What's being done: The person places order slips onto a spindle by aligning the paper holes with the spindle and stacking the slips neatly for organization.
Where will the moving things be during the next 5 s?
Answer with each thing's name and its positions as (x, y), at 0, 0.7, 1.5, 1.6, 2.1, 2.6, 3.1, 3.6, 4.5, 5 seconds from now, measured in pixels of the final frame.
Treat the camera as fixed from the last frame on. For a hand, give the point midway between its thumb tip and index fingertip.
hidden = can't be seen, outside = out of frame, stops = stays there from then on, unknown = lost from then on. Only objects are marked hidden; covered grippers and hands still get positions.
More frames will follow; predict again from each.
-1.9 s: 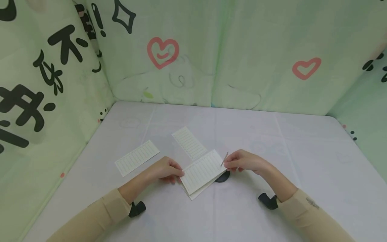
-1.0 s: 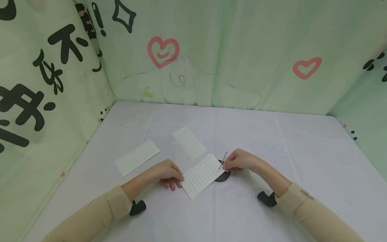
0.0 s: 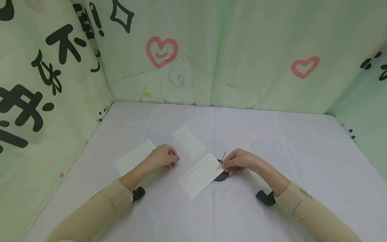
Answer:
white lined order slip: (189, 143) (189, 143) (189, 143) (189, 143) (189, 143) (191, 143) (188, 139) (191, 136) (205, 139) (217, 159)
left hand: (184, 159) (185, 128) (190, 129) (191, 129) (192, 129) (188, 128) (183, 124) (185, 122) (200, 122) (217, 134)
right hand: (227, 167) (227, 167) (227, 167) (227, 167) (227, 167) (227, 167) (227, 167) (227, 167) (233, 150) (238, 136)

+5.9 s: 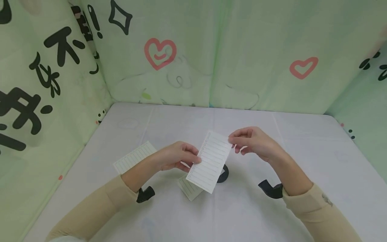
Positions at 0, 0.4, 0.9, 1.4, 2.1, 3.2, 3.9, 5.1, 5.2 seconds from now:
white lined order slip: (209, 161) (205, 157) (204, 161) (205, 163) (205, 162) (202, 173) (201, 176) stops
left hand: (206, 159) (194, 166) (191, 166) (192, 168) (192, 168) (189, 173) (189, 177) stops
right hand: (233, 141) (232, 143) (231, 151) (231, 152) (231, 152) (228, 165) stops

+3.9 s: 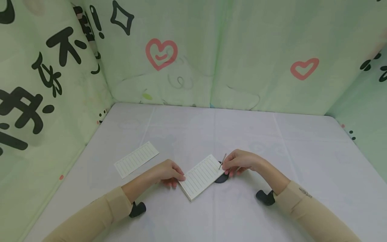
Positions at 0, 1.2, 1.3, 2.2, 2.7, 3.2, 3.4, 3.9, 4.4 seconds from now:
white lined order slip: (137, 159) (137, 159) (137, 159) (137, 159) (137, 159) (137, 159) (137, 159) (143, 154) (142, 154)
left hand: (189, 177) (188, 178) (187, 176) (151, 153) (140, 153) (140, 154) (140, 155) (135, 157) (133, 157)

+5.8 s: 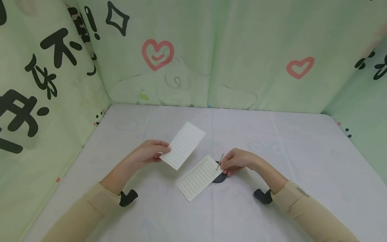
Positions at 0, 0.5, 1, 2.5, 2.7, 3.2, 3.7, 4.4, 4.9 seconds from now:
white lined order slip: (183, 145) (194, 144) (206, 149) (202, 164) (202, 163) (202, 162) (202, 162) (203, 163) (200, 172)
left hand: (176, 148) (187, 146) (196, 150) (190, 167) (190, 166) (189, 164) (191, 165) (192, 166) (189, 172)
right hand: (226, 167) (236, 148) (236, 140) (231, 152) (230, 153) (230, 152) (230, 154) (230, 156) (228, 164)

